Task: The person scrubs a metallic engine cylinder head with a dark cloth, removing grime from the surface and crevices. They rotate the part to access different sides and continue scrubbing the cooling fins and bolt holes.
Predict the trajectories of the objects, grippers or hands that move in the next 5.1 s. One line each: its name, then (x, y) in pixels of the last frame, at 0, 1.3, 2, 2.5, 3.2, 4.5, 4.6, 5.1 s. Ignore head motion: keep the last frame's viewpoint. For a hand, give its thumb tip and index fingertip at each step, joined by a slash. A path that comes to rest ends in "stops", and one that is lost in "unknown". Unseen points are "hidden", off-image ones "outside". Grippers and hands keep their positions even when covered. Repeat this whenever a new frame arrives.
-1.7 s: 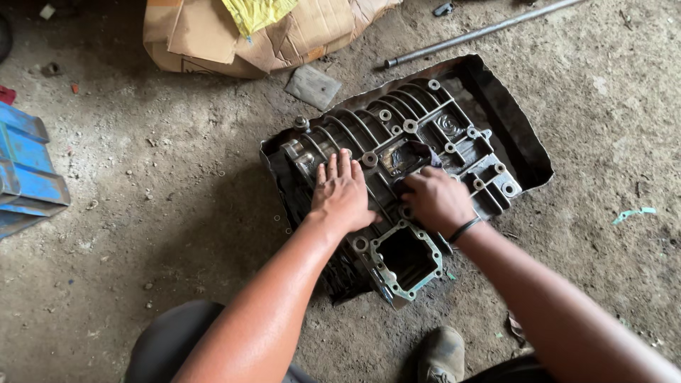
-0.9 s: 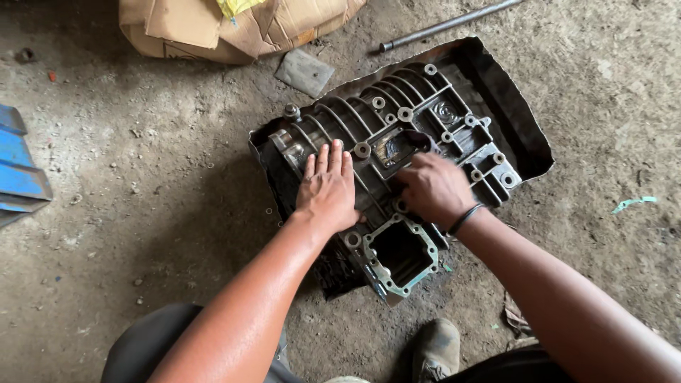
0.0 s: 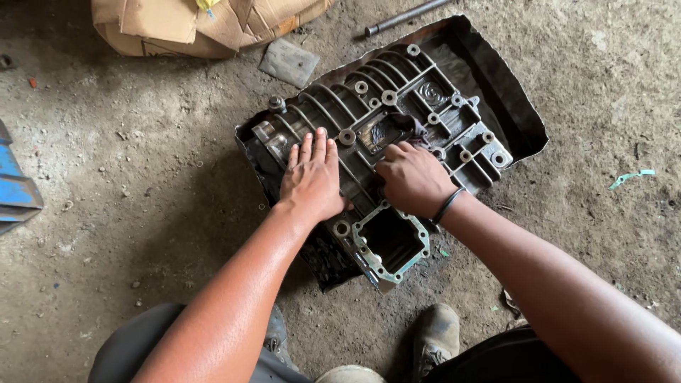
large dark oily cloth: (402, 144) (415, 157) (411, 140) (409, 163) (386, 156) (383, 157) (391, 165) (392, 162)
left hand: (340, 200)/(327, 135) (341, 200)/(328, 134) (346, 198)/(330, 133) (343, 197)/(329, 132) (324, 177)/(335, 133) (320, 160)/(335, 123) stops
right hand: (395, 176)/(387, 174) (399, 162)/(399, 160) (399, 162)/(396, 171) (400, 163)/(397, 155) (355, 193)/(354, 191) (358, 172)/(342, 167) (368, 193)/(370, 190) (365, 197)/(365, 188)

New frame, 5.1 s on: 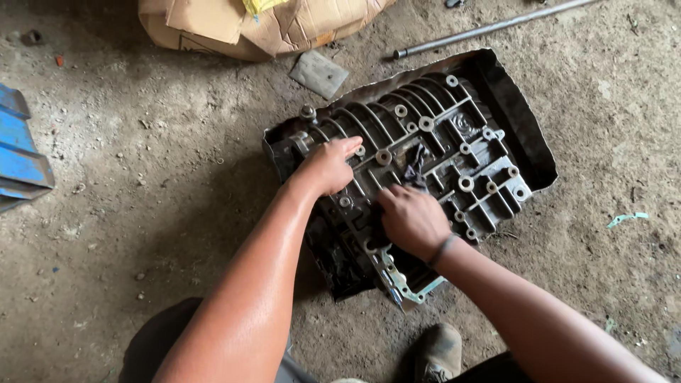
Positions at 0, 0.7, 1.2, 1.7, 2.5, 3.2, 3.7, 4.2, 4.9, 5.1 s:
large dark oily cloth: (411, 178) (407, 167) (407, 172) (406, 173) (404, 180) (401, 178) (419, 201) (425, 163) (406, 179) (402, 169)
left hand: (337, 168)/(359, 137) (340, 162)/(358, 137) (340, 165)/(360, 137) (340, 161)/(356, 135) (365, 152)/(359, 143) (367, 149)/(362, 144) (370, 156)/(360, 139) (367, 202)/(358, 134) (357, 203)/(362, 136) (348, 195)/(360, 137)
right hand: (382, 209)/(383, 200) (369, 186)/(362, 179) (377, 190)/(361, 185) (380, 207)/(372, 197) (365, 208)/(365, 200) (348, 187)/(349, 176) (421, 196)/(418, 194) (424, 186)/(429, 167) (402, 198)/(402, 192) (386, 203)/(392, 182)

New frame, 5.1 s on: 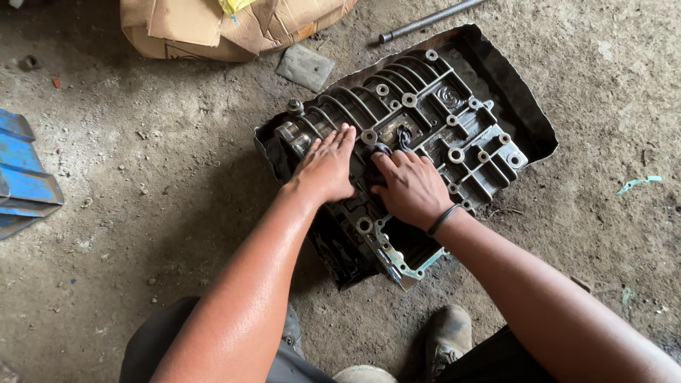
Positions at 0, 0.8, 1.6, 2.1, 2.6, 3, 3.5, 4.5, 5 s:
large dark oily cloth: (389, 152) (388, 153) (409, 161) (417, 159) (508, 127) (476, 118) (470, 118) (504, 60) (454, 129)
small dark oily cloth: hidden hidden hidden hidden hidden hidden hidden (479, 133) (448, 144)
left hand: (340, 184)/(346, 124) (342, 183)/(349, 126) (343, 185)/(348, 130) (349, 188)/(348, 125) (355, 184)/(348, 120) (373, 177)/(352, 118) stops
right hand: (377, 188)/(381, 166) (367, 162)/(363, 145) (400, 193)/(396, 176) (399, 199)/(393, 184) (545, 102)/(544, 85) (496, 117)/(496, 112) (480, 146)/(483, 140) (519, 62)/(520, 32) (463, 117)/(455, 114)

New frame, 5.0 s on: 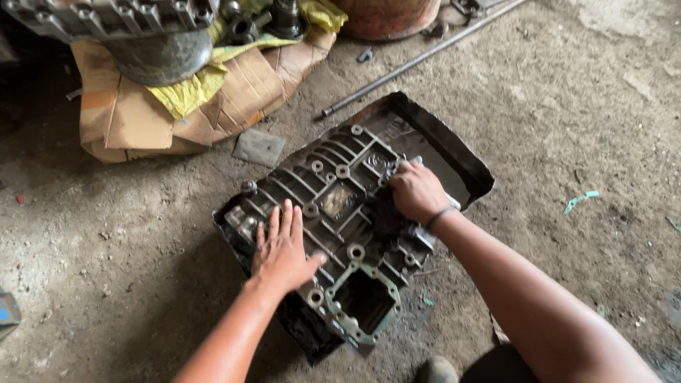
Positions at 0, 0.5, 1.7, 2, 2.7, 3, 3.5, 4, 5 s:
large dark oily cloth: (396, 195) (401, 193) (403, 190) (394, 190) (391, 192) (398, 190) (393, 194) (405, 168) (421, 140)
left hand: (322, 259)/(293, 207) (322, 260)/(294, 207) (321, 252)/(293, 199) (322, 254)/(294, 201) (321, 252)/(293, 200) (322, 253)/(294, 200) (322, 251)/(294, 199) (327, 247)/(302, 193) (367, 195)/(351, 168)
right hand: (401, 183)/(394, 181) (407, 184)/(398, 180) (413, 180)/(398, 173) (412, 183)/(394, 177) (409, 182)/(395, 174) (410, 184)/(400, 174) (403, 189)/(392, 177) (411, 165)/(401, 143) (442, 93)/(437, 83)

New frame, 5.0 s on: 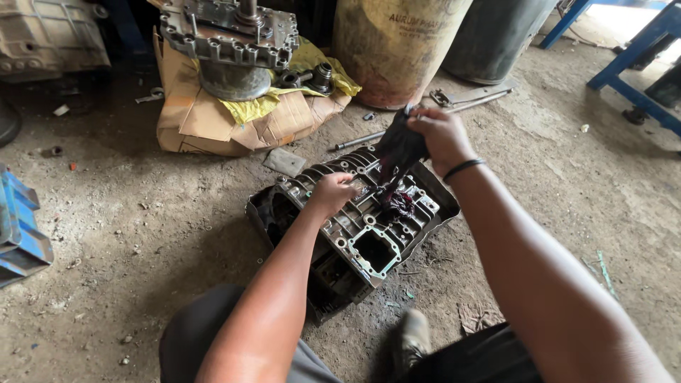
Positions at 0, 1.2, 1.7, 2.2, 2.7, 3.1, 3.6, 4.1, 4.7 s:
large dark oily cloth: (399, 147) (343, 140) (331, 164) (346, 179) (343, 206) (347, 208) (349, 207) (347, 209) (329, 231)
small dark oily cloth: (398, 204) (398, 204) (398, 204) (380, 209) (380, 188) (430, 186) (442, 210) (442, 208) (436, 210)
left hand: (362, 188)/(351, 175) (326, 80)/(325, 80) (315, 112)/(312, 113) (327, 151)/(326, 147) (324, 191)/(325, 190) (331, 193)/(331, 191) (333, 195)/(333, 192) (330, 195)/(333, 190) (317, 207)/(314, 206)
right hand: (410, 119)/(408, 115) (383, 160)/(379, 163) (393, 191)/(399, 190) (381, 226)/(379, 198) (385, 190)/(377, 187) (434, 184)/(432, 188) (451, 213)/(446, 206) (449, 201)/(445, 207) (437, 208)/(434, 202)

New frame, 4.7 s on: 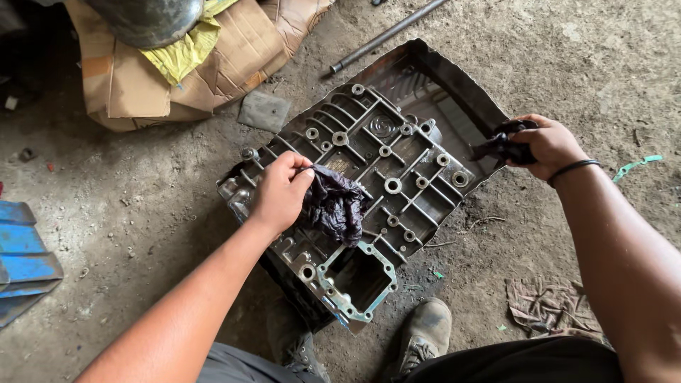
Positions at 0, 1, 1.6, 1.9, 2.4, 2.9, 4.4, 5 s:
large dark oily cloth: (333, 202) (326, 180) (337, 175) (378, 164) (514, 92) (507, 135) (517, 138) (517, 138)
small dark oily cloth: (509, 145) (509, 146) (518, 156) (390, 173) (508, 105) (503, 145) (511, 142) (511, 142)
left hand: (312, 172)/(310, 169) (316, 169)/(321, 162) (322, 174)/(328, 161) (363, 173)/(365, 145) (361, 242)/(359, 189) (344, 275)/(356, 210) (390, 289)/(381, 277) (230, 180)/(253, 183)
right hand: (511, 135)/(508, 124) (498, 120)/(502, 120) (504, 127)/(494, 126) (376, 194)/(377, 154) (498, 112)/(501, 109) (504, 138)/(511, 146) (465, 173)/(460, 180) (502, 153)/(504, 160)

